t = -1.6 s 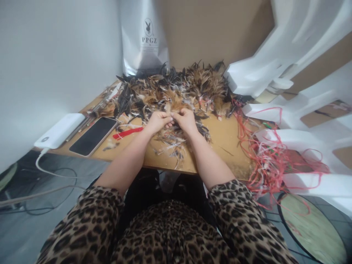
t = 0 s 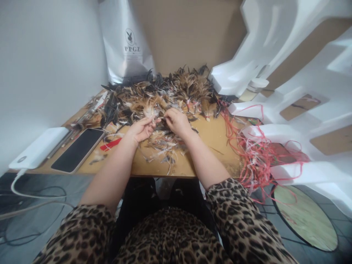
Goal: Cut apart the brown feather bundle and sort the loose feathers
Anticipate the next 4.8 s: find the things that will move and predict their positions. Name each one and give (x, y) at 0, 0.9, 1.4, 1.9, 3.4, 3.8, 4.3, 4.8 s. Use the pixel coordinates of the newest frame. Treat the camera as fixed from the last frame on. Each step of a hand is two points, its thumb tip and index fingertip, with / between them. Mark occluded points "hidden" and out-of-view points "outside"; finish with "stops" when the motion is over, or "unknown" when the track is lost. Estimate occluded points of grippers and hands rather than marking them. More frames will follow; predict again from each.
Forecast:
bunch of brown feathers: (151, 109) (157, 108) (156, 108) (158, 108) (155, 109) (143, 107) (146, 107) (151, 110)
left hand: (154, 118)/(154, 117) (160, 120)/(160, 121) (159, 120)/(160, 121) (162, 123)/(160, 125) (160, 121)/(159, 123) (152, 115)/(152, 115) (155, 116)/(154, 117) (158, 121)/(159, 120)
right hand: (167, 118)/(163, 119) (161, 116)/(162, 119) (160, 116)/(163, 120) (161, 117)/(164, 119) (168, 112)/(168, 114) (175, 112)/(174, 114) (164, 117)/(166, 120) (165, 113)/(166, 116)

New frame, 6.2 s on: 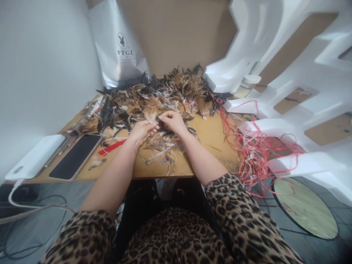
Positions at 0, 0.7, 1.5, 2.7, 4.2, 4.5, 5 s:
bunch of brown feathers: (152, 111) (142, 112) (141, 112) (147, 110) (151, 110) (152, 110) (146, 112)
left hand: (158, 123)/(156, 125) (151, 119)/(151, 119) (151, 118)/(151, 119) (156, 121)/(156, 120) (157, 121)/(158, 122) (158, 123)/(158, 124) (155, 122)/(156, 122)
right hand: (160, 116)/(162, 119) (170, 146)/(169, 145) (179, 114)/(178, 114) (158, 111)/(161, 114) (156, 115)/(163, 119) (156, 117)/(161, 120) (162, 112)/(163, 115)

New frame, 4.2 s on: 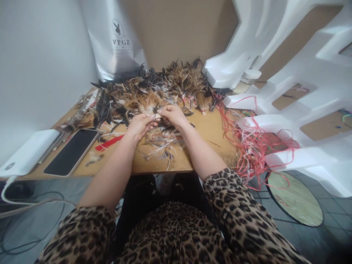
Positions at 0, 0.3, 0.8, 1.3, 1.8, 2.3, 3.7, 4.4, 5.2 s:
bunch of brown feathers: (150, 105) (151, 105) (145, 107) (149, 107) (148, 107) (146, 107) (138, 104) (146, 105) (151, 104)
left hand: (157, 116)/(157, 117) (157, 118)/(157, 119) (154, 117)/(155, 117) (157, 120)/(157, 120) (156, 119)/(156, 119) (154, 117)/(153, 117) (149, 112)/(148, 111) (154, 116)/(154, 115) (158, 118)/(157, 122)
right hand: (155, 110)/(162, 114) (155, 112)/(161, 115) (161, 107)/(163, 110) (159, 112)/(159, 113) (159, 106)/(160, 108) (154, 112)/(156, 112) (159, 116)/(162, 118) (155, 111)/(159, 113) (155, 112)/(159, 116)

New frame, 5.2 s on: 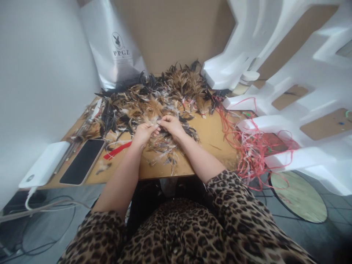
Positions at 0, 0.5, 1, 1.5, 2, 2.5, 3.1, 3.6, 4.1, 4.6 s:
bunch of brown feathers: (152, 113) (140, 113) (137, 114) (143, 115) (147, 116) (148, 116) stops
left hand: (160, 125)/(159, 129) (153, 121)/(153, 124) (149, 119)/(149, 121) (153, 121)/(153, 122) (158, 124)/(158, 125) (157, 124)/(157, 126) (159, 124)/(158, 127) stops
right hand: (157, 121)/(161, 123) (162, 117)/(163, 118) (169, 119)/(166, 117) (164, 110)/(168, 113) (158, 117)/(160, 120) stops

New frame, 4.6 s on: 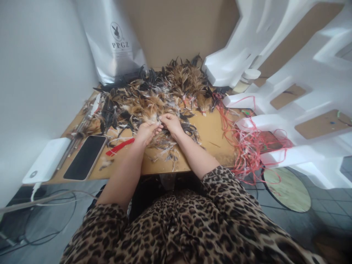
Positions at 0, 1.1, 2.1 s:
bunch of brown feathers: (152, 113) (159, 118) (159, 113)
right hand: (159, 117)/(161, 119) (157, 126)/(159, 128) (160, 122)/(165, 126)

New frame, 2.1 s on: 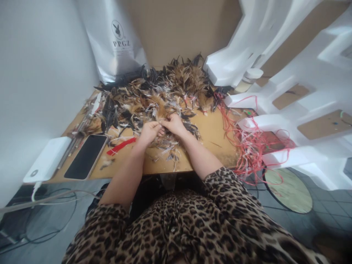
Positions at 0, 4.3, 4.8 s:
bunch of brown feathers: (161, 112) hidden (150, 109)

